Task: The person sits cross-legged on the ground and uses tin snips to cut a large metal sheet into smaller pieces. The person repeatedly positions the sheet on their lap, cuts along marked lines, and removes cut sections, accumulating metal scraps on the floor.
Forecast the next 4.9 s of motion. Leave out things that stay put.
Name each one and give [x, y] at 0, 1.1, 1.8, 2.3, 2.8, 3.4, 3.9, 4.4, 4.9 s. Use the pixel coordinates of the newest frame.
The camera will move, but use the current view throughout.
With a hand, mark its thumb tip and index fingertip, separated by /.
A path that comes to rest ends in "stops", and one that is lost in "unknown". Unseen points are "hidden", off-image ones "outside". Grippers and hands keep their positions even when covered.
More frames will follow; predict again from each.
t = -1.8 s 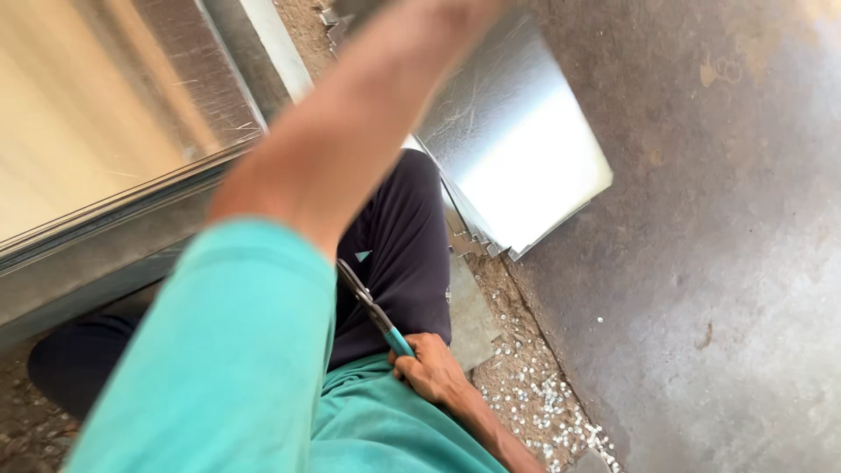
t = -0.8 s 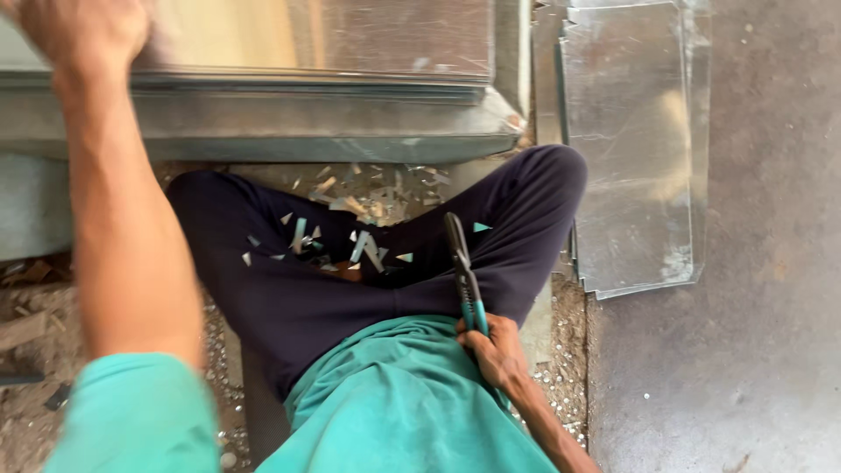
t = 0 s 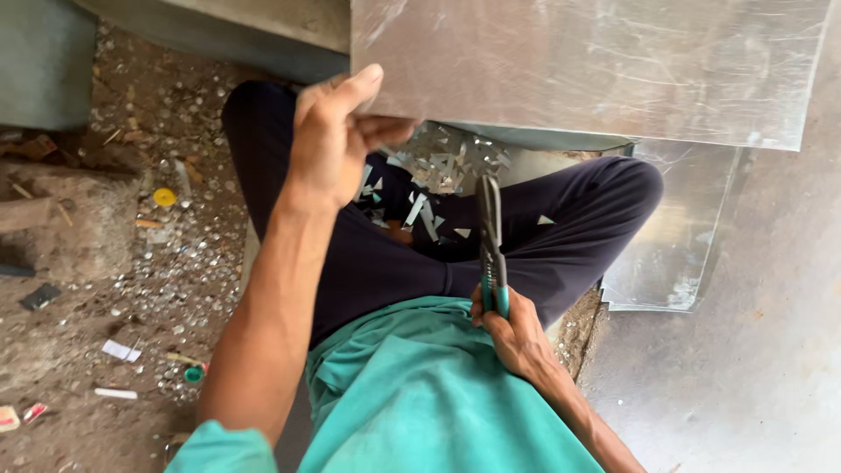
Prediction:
teal-handled tin snips: [491, 250] [444, 228] [520, 252] [513, 244] [513, 251] [527, 264] [524, 250] [532, 247] [467, 245]
shiny metal sheet: [585, 59] [449, 68] [445, 93] [472, 113] [490, 94] [461, 83] [490, 141] [479, 143] [335, 121]
left hand: [373, 64]/[399, 74] [391, 150]/[393, 135] [489, 151]/[493, 169] [505, 175]/[505, 165] [504, 157]/[501, 147] [496, 159]/[488, 151] [538, 187]/[533, 174] [551, 177]/[550, 169] [356, 165]/[344, 138]
right hand: [492, 319]/[479, 303] [449, 299]/[435, 273] [496, 321]/[487, 279] [490, 319]/[484, 262] [511, 310]/[511, 292] [503, 332]/[490, 321] [486, 320]/[477, 291] [490, 316]/[479, 301] [512, 327]/[471, 293]

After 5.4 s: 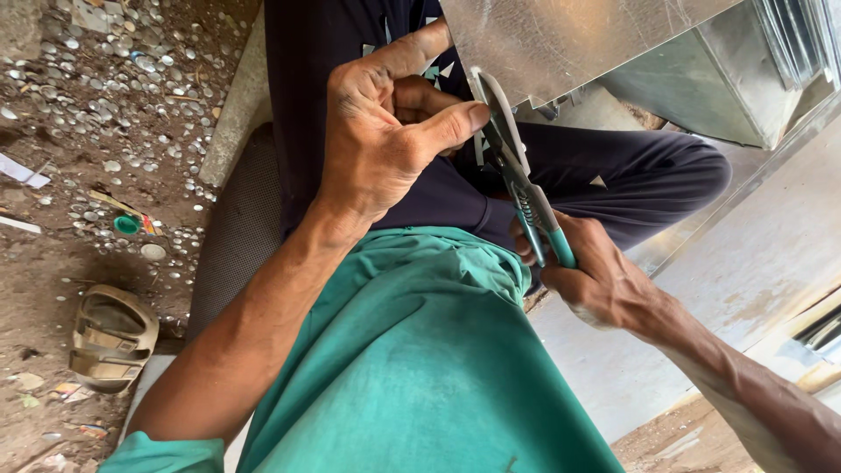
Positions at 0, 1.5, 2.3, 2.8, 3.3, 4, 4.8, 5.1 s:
teal-handled tin snips: [518, 177] [540, 207] [552, 234] [562, 206] [553, 127] [598, 213] [561, 186] [555, 183]
shiny metal sheet: [565, 37] [729, 153] outside outside outside [756, 31] [729, 98] [681, 84]
left hand: [482, 113]/[465, 25] [566, 139]/[526, 90] [759, 203]/[760, 153] [548, 2]/[551, 8] [502, 7]/outside unknown
right hand: [554, 276]/[525, 246] [526, 292]/[521, 289] [530, 293]/[522, 285] [561, 284]/[543, 258] [613, 231]/[571, 185] [613, 281]/[605, 283] [535, 289]/[520, 246] [525, 273]/[515, 249]

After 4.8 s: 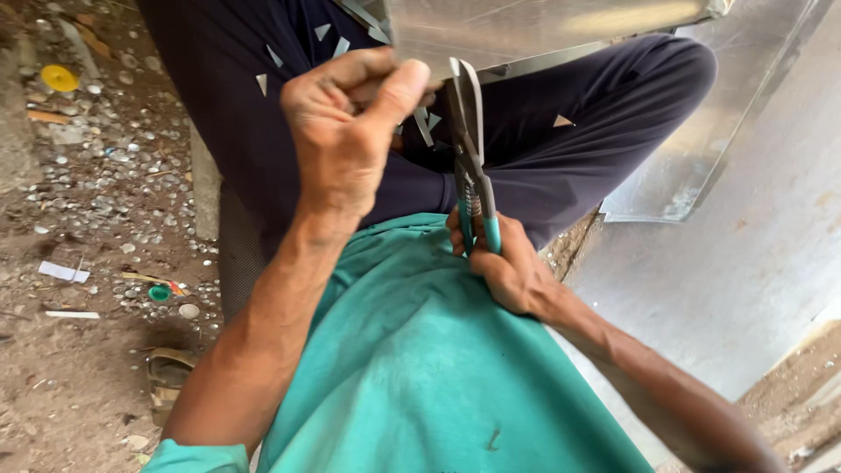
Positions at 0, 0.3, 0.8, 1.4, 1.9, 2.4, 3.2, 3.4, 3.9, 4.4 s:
teal-handled tin snips: [470, 160] [465, 159] [508, 206] [548, 167] [500, 210] [435, 146] [435, 136] [436, 135] [474, 133] [552, 159]
shiny metal sheet: [532, 26] [484, 33] [545, 72] outside [537, 40] [416, 0] outside outside outside outside
left hand: [416, 74]/[419, 64] [422, 78]/[424, 68] outside/[483, 25] [598, 82]/[598, 62] [505, 2]/[489, 17] [362, 85]/[318, 67] [372, 110]/[338, 79] [371, 106]/[339, 78] [398, 131]/[382, 88] [577, 54]/[569, 50]
right hand: [482, 265]/[456, 230] [468, 254]/[452, 234] [504, 281]/[487, 255] [512, 251]/[502, 225] [508, 281]/[498, 275] [484, 244]/[432, 179] [492, 229]/[461, 200] [488, 227]/[463, 209] [516, 211]/[499, 195] [509, 239]/[495, 196]

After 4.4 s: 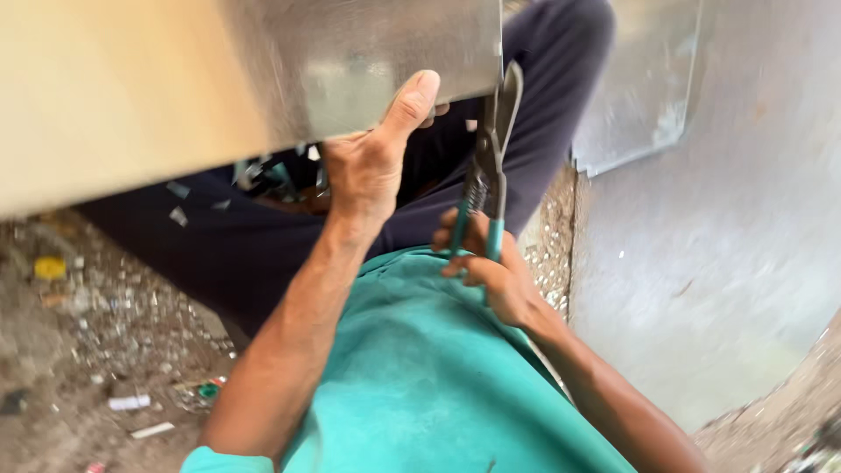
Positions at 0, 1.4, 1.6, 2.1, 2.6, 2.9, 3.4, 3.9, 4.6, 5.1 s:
teal-handled tin snips: [489, 164] [458, 165] [462, 166] [482, 198] [438, 154] [417, 148] [486, 175] [432, 177] [453, 160] [458, 158]
shiny metal sheet: [243, 76] [238, 77] [248, 78] [352, 33] [358, 12] [364, 18] outside outside outside outside
left hand: [424, 86]/[423, 79] [430, 115]/[420, 107] [430, 124]/[425, 114] [370, 135]/[353, 107] [281, 174]/[242, 134] [272, 160]/[201, 115] [183, 104]/[215, 139] outside outside unknown
right hand: [471, 264]/[450, 221] [470, 266]/[444, 222] [471, 260]/[456, 251] [508, 282]/[476, 249] [508, 232]/[464, 193] [493, 202]/[460, 184] [537, 222]/[533, 224] [466, 247]/[459, 246] [466, 231]/[455, 232] [473, 228]/[459, 230]

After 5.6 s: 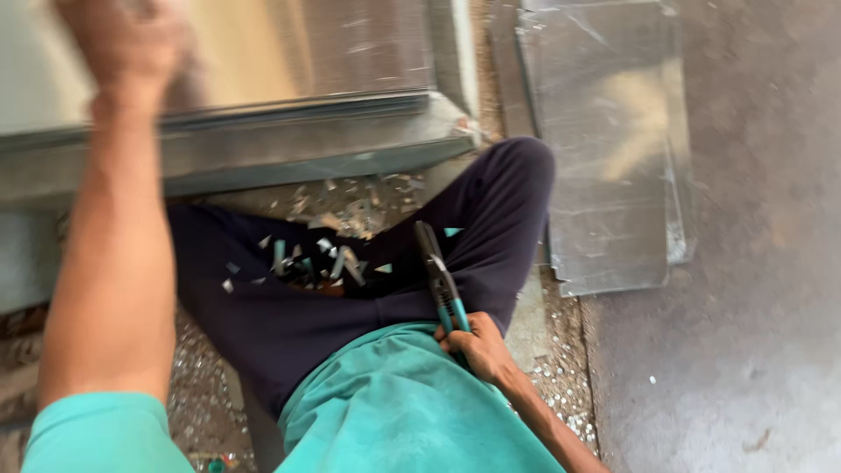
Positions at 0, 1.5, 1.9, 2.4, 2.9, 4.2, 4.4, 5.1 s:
teal-handled tin snips: [442, 280] [329, 276] [342, 285] [399, 278] [401, 270] [407, 271] [406, 268] [380, 312]
shiny metal sheet: [250, 53] [364, 144] [365, 154] [270, 239] [269, 250] [288, 228] [288, 224] [272, 232]
left hand: [119, 6]/outside [220, 247]/[226, 238] [226, 202]/[242, 217] [323, 224]/[326, 215] [331, 233]/[336, 224] [339, 226]/[343, 218] [364, 214]/[362, 205] [218, 246]/[226, 241]
right hand: [449, 341]/[440, 341] [347, 346]/[336, 334] [369, 336]/[368, 334] [399, 364]/[384, 316] [400, 355]/[391, 310] [395, 354]/[382, 322] [398, 350]/[386, 324] [395, 371]/[378, 351]

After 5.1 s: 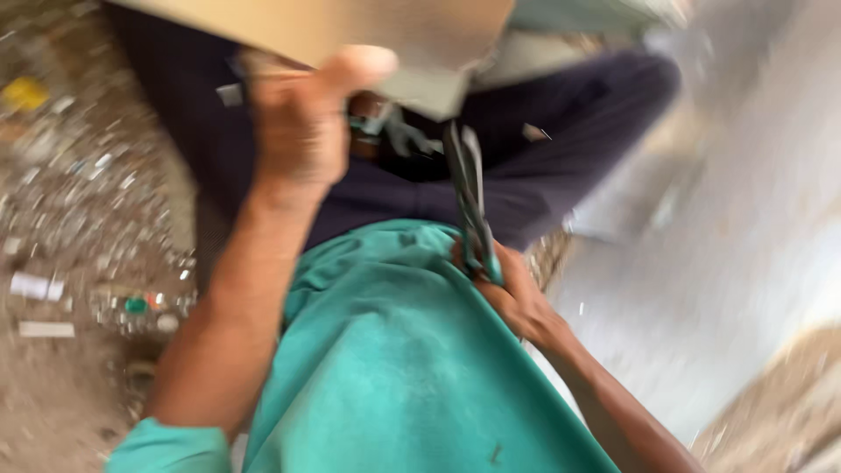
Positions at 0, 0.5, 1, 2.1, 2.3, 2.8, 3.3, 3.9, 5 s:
teal-handled tin snips: [473, 210] [396, 152] [495, 173] [473, 211] [432, 184] [442, 167] [476, 210] [433, 165] [487, 172]
shiny metal sheet: [361, 29] [286, 24] [357, 35] [382, 46] [494, 42] [528, 36] outside outside outside
left hand: [383, 45]/[382, 38] [277, 119]/[215, 49] [383, 134]/[386, 125] [212, 44]/[218, 45] [337, 110]/[338, 95] [371, 116]/[330, 100] [542, 66]/[503, 71] [178, 29]/[174, 4] [250, 95]/[248, 65]
right hand: [475, 281]/[453, 251] [458, 233]/[422, 199] [524, 248]/[499, 230] [491, 286]/[470, 255] [463, 280]/[432, 245] [468, 245]/[471, 251] [479, 275]/[473, 271] [491, 247]/[466, 222] [551, 204]/[540, 203]

